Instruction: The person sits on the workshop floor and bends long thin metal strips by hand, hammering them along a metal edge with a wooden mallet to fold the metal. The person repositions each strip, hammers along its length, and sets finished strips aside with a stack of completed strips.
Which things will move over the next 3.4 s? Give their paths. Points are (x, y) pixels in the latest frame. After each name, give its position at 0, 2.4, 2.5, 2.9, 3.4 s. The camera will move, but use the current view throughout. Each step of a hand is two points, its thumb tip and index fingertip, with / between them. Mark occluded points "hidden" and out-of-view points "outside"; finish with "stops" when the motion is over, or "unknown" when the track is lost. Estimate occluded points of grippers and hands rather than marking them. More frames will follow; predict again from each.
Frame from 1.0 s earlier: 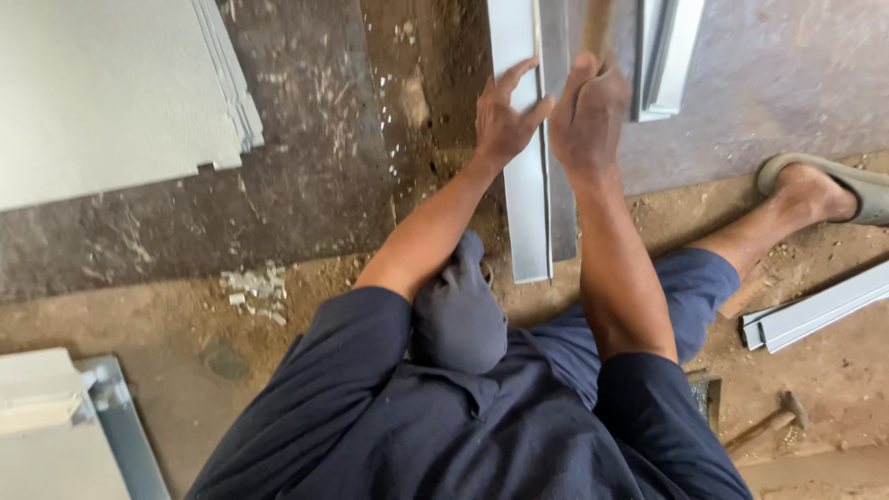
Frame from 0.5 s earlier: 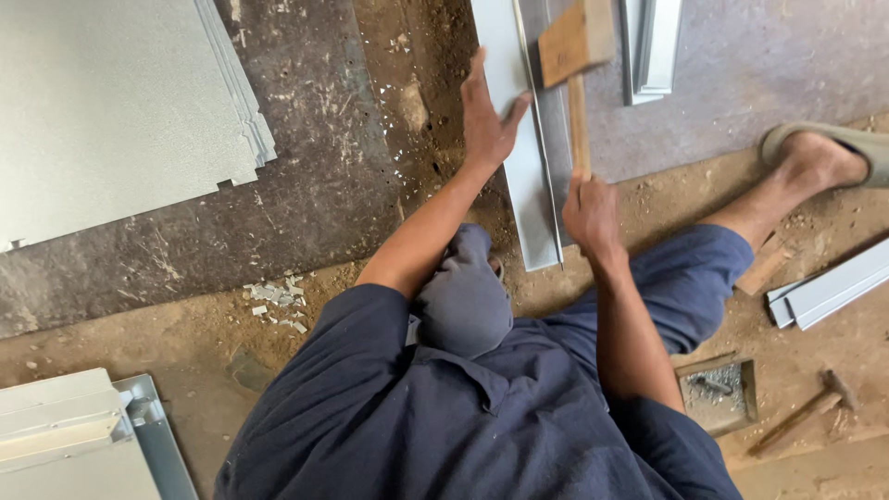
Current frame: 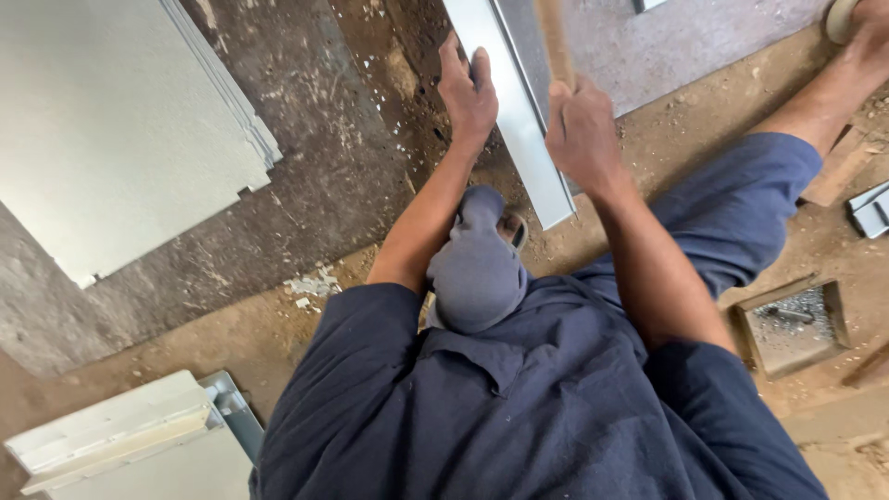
wooden mallet: (551, 31) (601, 151) (578, 123) (604, 67) (564, 16)
long galvanized metal strip: (508, 90) hidden (531, 135) (528, 113) (518, 89)
thin metal rod: (528, 90) hidden (551, 135) (548, 111) (538, 86)
right hand: (554, 91)/(563, 125) (599, 218)/(602, 241) (600, 205)/(599, 232) (592, 137)/(595, 172) (570, 78)/(573, 111)

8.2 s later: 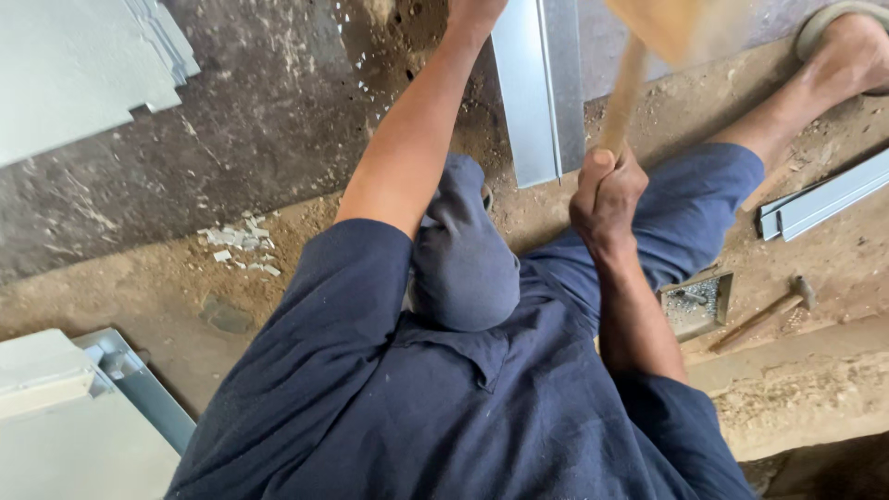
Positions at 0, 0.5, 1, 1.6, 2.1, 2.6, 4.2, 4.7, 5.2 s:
wooden mallet: (635, 58) outside outside outside outside (653, 77) (637, 167) stops
long galvanized metal strip: hidden hidden (524, 20) outside outside outside (550, 85) (518, 114) (471, 135)
thin metal rod: hidden hidden (545, 20) outside outside (537, 1) (351, 83) (268, 123) (218, 145)
right hand: (595, 139)/(590, 154) (590, 93)/(585, 110) (582, 34)/(587, 79) outside/(576, 17) outside (604, 145)/(611, 171) unknown

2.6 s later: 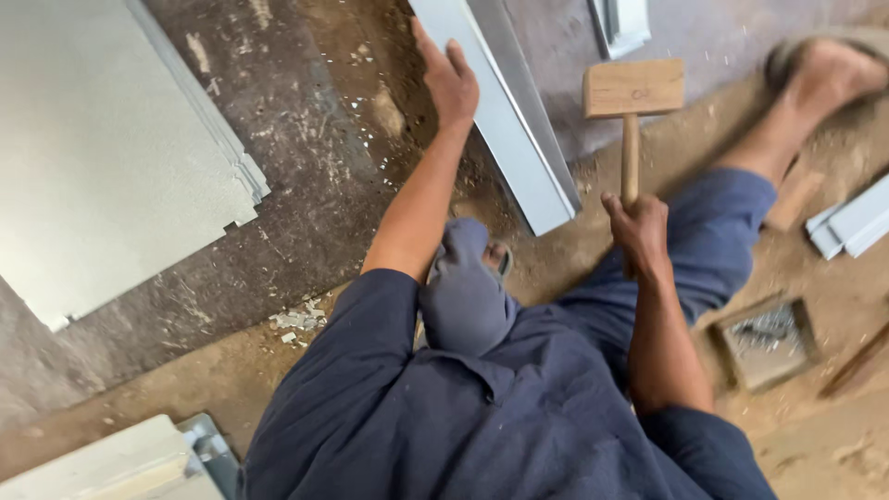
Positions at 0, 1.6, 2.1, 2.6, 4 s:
wooden mallet: (631, 128) (640, 205) stops
long galvanized metal strip: (492, 97) (541, 153) (524, 182) (486, 207) (542, 105)
thin metal rod: (510, 94) (377, 181) (319, 222) (285, 246) hidden
left hand: (448, 27)/outside (472, 149)/(452, 159) (409, 187)/(397, 197) (351, 221)/(344, 225) (547, 105)/(539, 84)

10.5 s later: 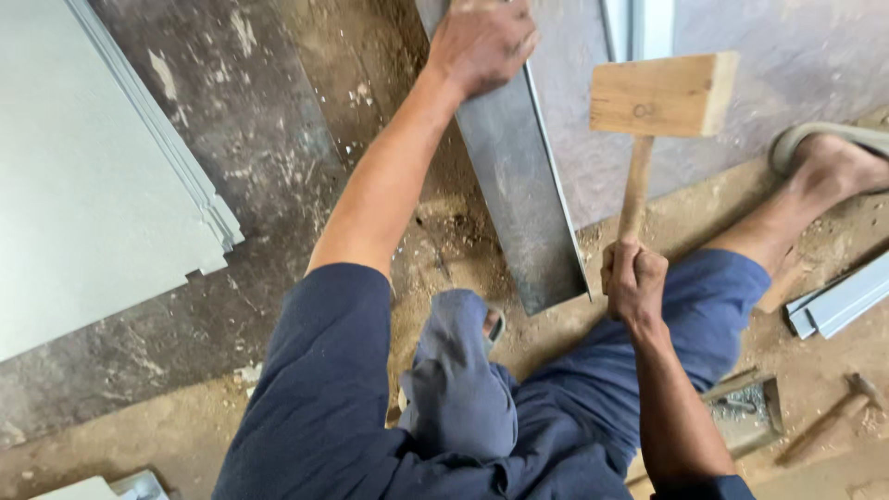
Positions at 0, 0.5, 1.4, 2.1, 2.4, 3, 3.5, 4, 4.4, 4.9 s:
wooden mallet: (643, 146) outside outside outside (570, 3) (615, 71) (706, 131) (626, 106) (667, 64) (592, 31)
long galvanized metal strip: (542, 118) (539, 108) (543, 111) (543, 115) (541, 121) (546, 138) (549, 164) (549, 153) (545, 136) (542, 127)
left hand: (535, 35)/(523, 31) (536, 38)/(521, 38) (543, 39)/(527, 40) (547, 43)/(522, 45) (546, 80)/(536, 73) (564, 160)/(545, 149) stops
right hand: (633, 226)/(611, 260) (587, 68)/(577, 101) (581, 46)/(583, 94) (581, 40)/(582, 92) (571, 47)/(582, 86) (595, 109)/(594, 143) (627, 155)/(617, 188) (603, 176)/(603, 204) (620, 128)/(605, 161) (586, 95)/(587, 123)

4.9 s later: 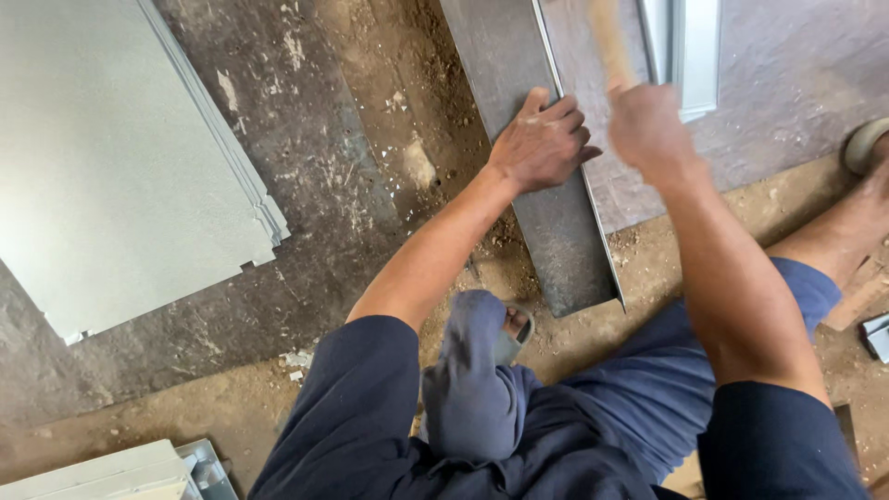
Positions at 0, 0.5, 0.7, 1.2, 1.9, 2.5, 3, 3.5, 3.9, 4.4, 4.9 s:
wooden mallet: (607, 31) (602, 11) (642, 2) outside (605, 66) (665, 157) (644, 184) (724, 317) stops
long galvanized metal strip: (572, 128) (573, 121) (574, 128) (576, 121) (580, 146) (582, 170) (585, 184) (580, 153) (688, 161) (634, 122) (489, 150)
left hand: (596, 157)/(573, 148) (580, 114)/(552, 69) (585, 114)/(558, 68) (584, 116)/(555, 70) (603, 219)/(594, 198) (608, 235)/(593, 221) (612, 234)/(591, 219) (615, 243)/(596, 211) (724, 229)/(733, 167) (656, 154)/(674, 156) (535, 130)/(526, 140)
right hand: (619, 94)/(622, 122) (614, 89)/(613, 127) (620, 79)/(618, 125) (637, 54)/(626, 103) (598, 94)/(612, 129) (644, 204)/(642, 237) (646, 237)/(645, 243) (613, 274)/(625, 255) (686, 294)/(681, 287) (620, 296)/(614, 288) (742, 360)/(752, 351)

